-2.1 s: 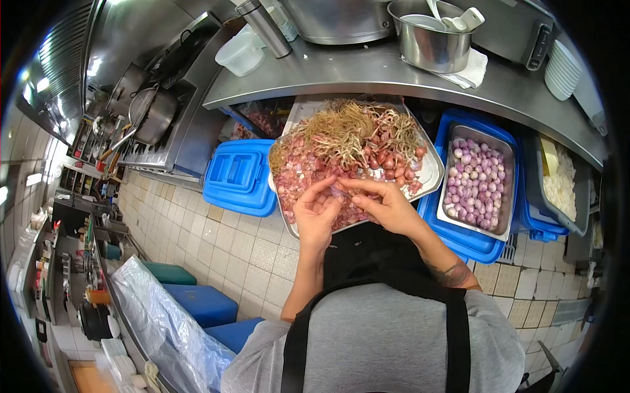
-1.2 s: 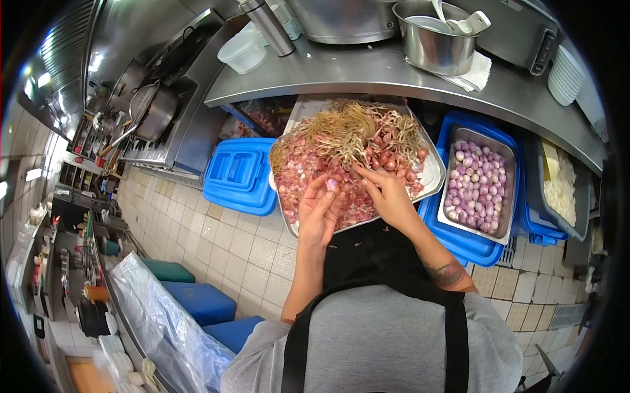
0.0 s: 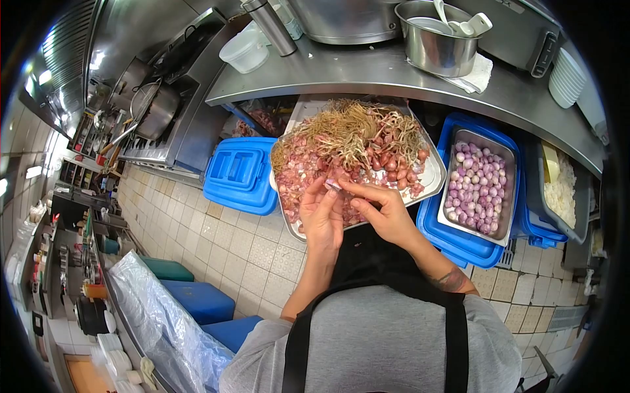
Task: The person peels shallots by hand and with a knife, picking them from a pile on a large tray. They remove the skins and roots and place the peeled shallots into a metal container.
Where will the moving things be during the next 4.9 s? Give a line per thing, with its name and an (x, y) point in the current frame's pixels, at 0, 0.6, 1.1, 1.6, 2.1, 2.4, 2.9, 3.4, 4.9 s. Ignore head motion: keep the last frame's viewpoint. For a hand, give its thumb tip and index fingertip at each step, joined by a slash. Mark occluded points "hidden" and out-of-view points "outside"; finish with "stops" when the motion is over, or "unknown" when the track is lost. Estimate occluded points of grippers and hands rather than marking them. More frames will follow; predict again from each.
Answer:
purple shallot: (332, 185) (337, 185) (332, 183) (336, 186) (334, 186) (330, 184) (340, 192) (342, 196) (332, 201)
left hand: (333, 192)/(322, 176) (337, 192)/(330, 172) (332, 191)/(324, 172) (335, 193)/(328, 172) (336, 193)/(330, 172) (329, 190)/(324, 172) (346, 200)/(338, 177) (344, 205)/(338, 181) (338, 208)/(333, 185)
right hand: (354, 202)/(345, 182) (364, 183)/(355, 165) (354, 203)/(346, 180) (359, 191)/(348, 174) (369, 175)/(363, 157) (358, 195)/(349, 173) (364, 201)/(353, 180) (365, 201)/(352, 185) (363, 213)/(348, 195)

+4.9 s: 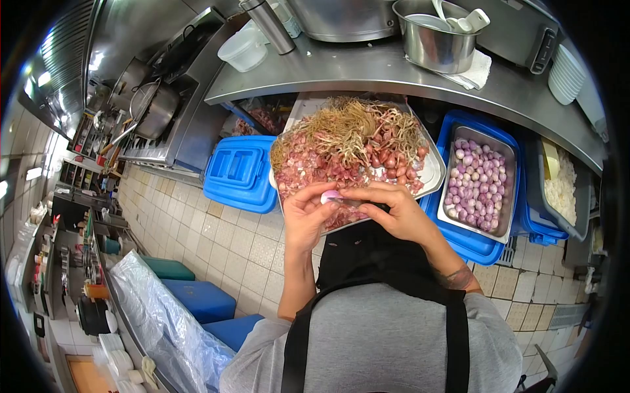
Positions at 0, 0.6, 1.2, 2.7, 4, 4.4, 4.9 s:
purple shallot: (331, 197) (335, 200) (333, 199) (436, 154) hidden (431, 184) (431, 184)
green-handled paring knife: (356, 201) (357, 203) (357, 205) hidden hidden hidden (408, 229)
left hand: (336, 205)/(331, 182) (340, 210)/(334, 186) (337, 207)/(331, 188) (421, 163)/(410, 125) (354, 242)/(357, 238) (326, 243)/(326, 236) (334, 241)/(334, 239)
right hand: (361, 210)/(347, 192) (366, 203)/(352, 191) (360, 213)/(349, 196) (400, 178)/(396, 160) (417, 168)/(410, 172) (394, 234)/(396, 229) (384, 226)/(385, 226)

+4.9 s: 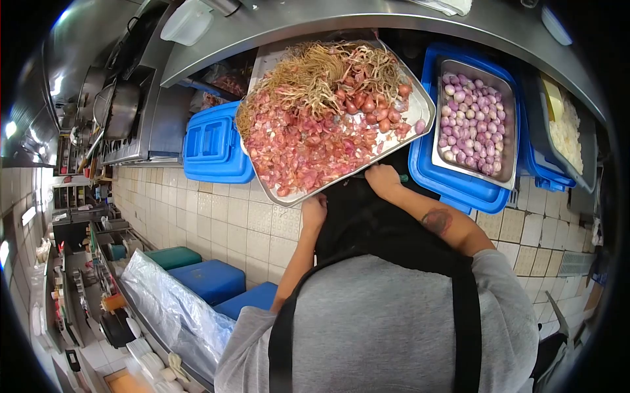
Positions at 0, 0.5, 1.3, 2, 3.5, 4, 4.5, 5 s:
green-handled paring knife: (402, 178) (420, 191) (454, 153) (430, 129) (380, 137) (370, 133) (356, 142) (355, 138)
small reddish shallot: hidden hidden hidden (391, 113) (353, 124) (319, 117) (320, 127) (324, 129)
left hand: (323, 200)/(322, 198) (345, 186)/(342, 184) (278, 165)/(276, 162) (390, 116)/(389, 106) (360, 124)/(358, 120) (317, 118)/(312, 108) (324, 133)/(316, 122) (326, 136)/(314, 126)
right hand: (374, 177)/(375, 177) (386, 189)/(387, 190) (427, 127)/(429, 117) (430, 136)/(430, 126) (373, 124)/(366, 123) (356, 135)/(353, 109) (346, 144)/(339, 123) (346, 140)/(336, 129)

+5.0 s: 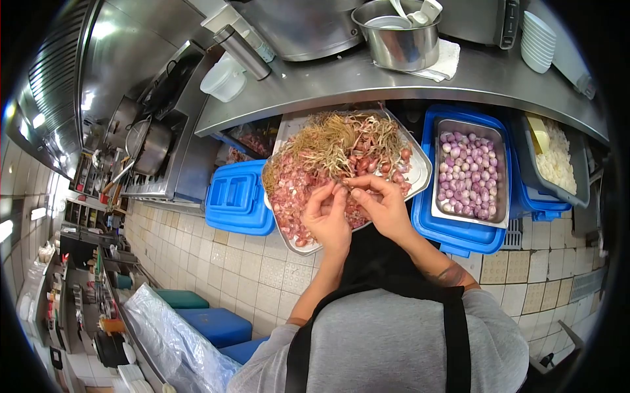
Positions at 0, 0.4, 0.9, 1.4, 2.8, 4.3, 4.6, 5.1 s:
green-handled paring knife: (362, 193) (364, 194) (365, 195) (367, 196) (352, 202) (364, 194) (353, 200) (362, 209)
small reddish shallot: (340, 186) (342, 181) (341, 185) (332, 193) (332, 192) (331, 188) (328, 193) (334, 192)
left hand: (341, 192)/(332, 183) (340, 187)/(340, 170) (341, 189)/(336, 175) (336, 208)/(328, 184) (339, 204)/(329, 184) (328, 192)/(325, 178) (325, 196)/(324, 181) (325, 197)/(328, 179)
right hand: (355, 194)/(349, 186) (358, 190)/(351, 182) (356, 195)/(349, 188) (355, 198)/(347, 179) (352, 206)/(340, 188) (354, 199)/(343, 182) (352, 204)/(341, 187) (358, 196)/(341, 188)

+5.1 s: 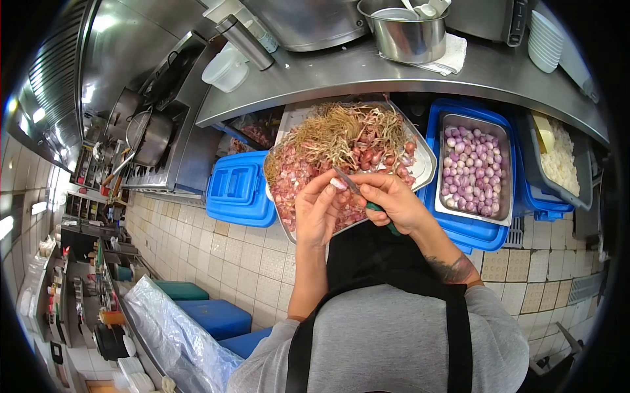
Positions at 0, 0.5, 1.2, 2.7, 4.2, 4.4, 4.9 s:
left hand: (329, 188)/(332, 171) (334, 196)/(326, 182) (334, 196)/(331, 178) (343, 198)/(338, 182) (334, 185)/(328, 173) (337, 190)/(329, 177) (331, 187)/(329, 171)
right hand: (363, 188)/(346, 180) (357, 204)/(345, 188) (365, 190)/(346, 185) (363, 195)/(345, 186) (362, 189)/(352, 173) (356, 196)/(345, 180) (365, 179)/(355, 167)

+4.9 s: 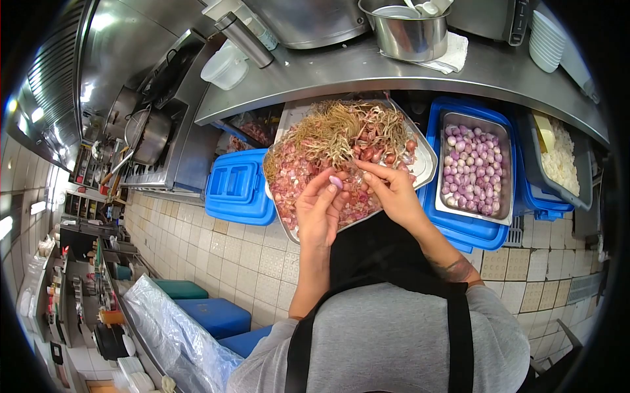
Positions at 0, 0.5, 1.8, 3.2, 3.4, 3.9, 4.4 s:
left hand: (332, 186)/(330, 169) (323, 182)/(321, 171) (340, 190)/(335, 170) (438, 176)/(444, 142) (400, 158)/(403, 135) (362, 207)/(362, 197) (383, 171)/(379, 165)
right hand: (366, 178)/(357, 166) (362, 182)/(352, 162) (369, 173)/(358, 161) (386, 180)/(387, 166) (399, 170)/(399, 156) (405, 166)/(400, 158) (398, 176)/(393, 170)

